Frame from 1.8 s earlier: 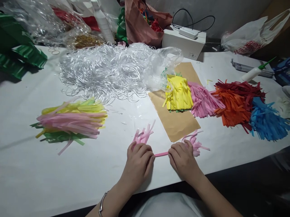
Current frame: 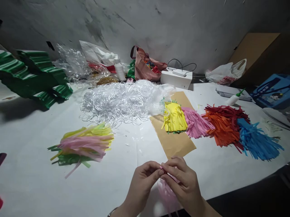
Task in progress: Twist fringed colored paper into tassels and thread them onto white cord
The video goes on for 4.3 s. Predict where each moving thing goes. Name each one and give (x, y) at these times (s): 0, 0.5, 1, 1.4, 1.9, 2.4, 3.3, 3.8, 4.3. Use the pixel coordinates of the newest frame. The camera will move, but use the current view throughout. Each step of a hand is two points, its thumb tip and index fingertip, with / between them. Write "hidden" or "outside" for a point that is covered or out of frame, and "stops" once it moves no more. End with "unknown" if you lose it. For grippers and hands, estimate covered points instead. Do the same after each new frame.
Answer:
pink fringed paper tassel: (167, 184) (180, 160) (190, 139) (193, 140) (193, 139) (185, 144) stops
left hand: (164, 171)/(162, 171) (167, 143)/(167, 146) unknown
right hand: (166, 173)/(160, 167) (172, 147)/(171, 153) (174, 139)/(174, 145) (173, 140)/(171, 144) (176, 138)/(174, 143) (177, 140)/(175, 145) (175, 143)/(176, 150) stops

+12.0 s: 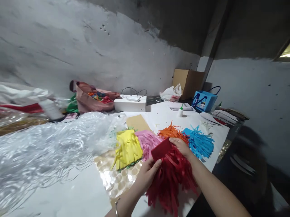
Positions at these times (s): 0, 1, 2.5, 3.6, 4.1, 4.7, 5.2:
stack of red fringed paper: (170, 172) (163, 195) (164, 198) (164, 201) stops
left hand: (162, 159)/(165, 157) (158, 171)/(161, 176) (159, 174)/(164, 169) (159, 181)/(163, 171) (160, 181)/(164, 171) (161, 179)/(164, 172) (161, 173)/(162, 171)
right hand: (170, 137)/(168, 141) (158, 170)/(157, 173) (165, 166)/(165, 170) (161, 174)/(161, 180) (161, 175)/(161, 179) (160, 174)/(160, 173) (162, 174)/(161, 179)

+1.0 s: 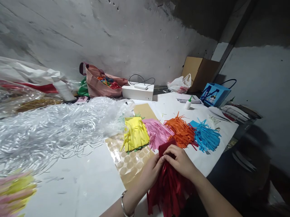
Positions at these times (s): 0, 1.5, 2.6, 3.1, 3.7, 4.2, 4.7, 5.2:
left hand: (165, 157)/(167, 161) (166, 160)/(170, 155) (166, 165)/(169, 157) (167, 165)/(170, 157) (167, 164)/(170, 158) (167, 159)/(168, 157) (165, 163)/(166, 166) (160, 161)/(167, 153)
right hand: (165, 156)/(163, 158) (173, 153)/(172, 157) (167, 160)/(167, 165) (168, 161)/(168, 164) (166, 160)/(167, 159) (169, 159)/(167, 164) (173, 154)/(166, 144) (174, 146)/(166, 145)

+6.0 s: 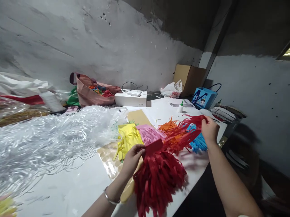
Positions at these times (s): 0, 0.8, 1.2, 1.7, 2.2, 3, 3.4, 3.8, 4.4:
single red fringed paper sheet: (187, 131) (135, 195) outside outside outside outside outside outside outside
left hand: (145, 148)/(145, 148) outside/(148, 179) outside outside outside outside outside outside outside
right hand: (204, 119)/(200, 116) (135, 199)/(115, 201) (90, 215)/(80, 215) outside outside outside outside outside (110, 216)/outside

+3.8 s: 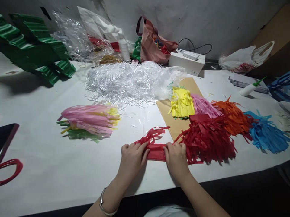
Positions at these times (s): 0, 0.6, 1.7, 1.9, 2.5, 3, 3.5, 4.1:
single red fringed paper sheet: (157, 152) (159, 152) (157, 153) (159, 155) (162, 154) (162, 153) (160, 153) (162, 157)
left hand: (146, 149)/(149, 145) (153, 157)/(159, 156) (136, 147)/(138, 147) (145, 159)/(151, 151) (152, 159)/(156, 158) (149, 152)/(152, 153) (149, 152)/(152, 152) (156, 158)/(157, 161)
right hand: (165, 147)/(166, 151) (167, 145)/(167, 149) (168, 162)/(162, 159) (169, 163)/(163, 160) (172, 159)/(169, 159) (172, 149)/(173, 153) (167, 157)/(163, 158) (169, 159)/(168, 161)

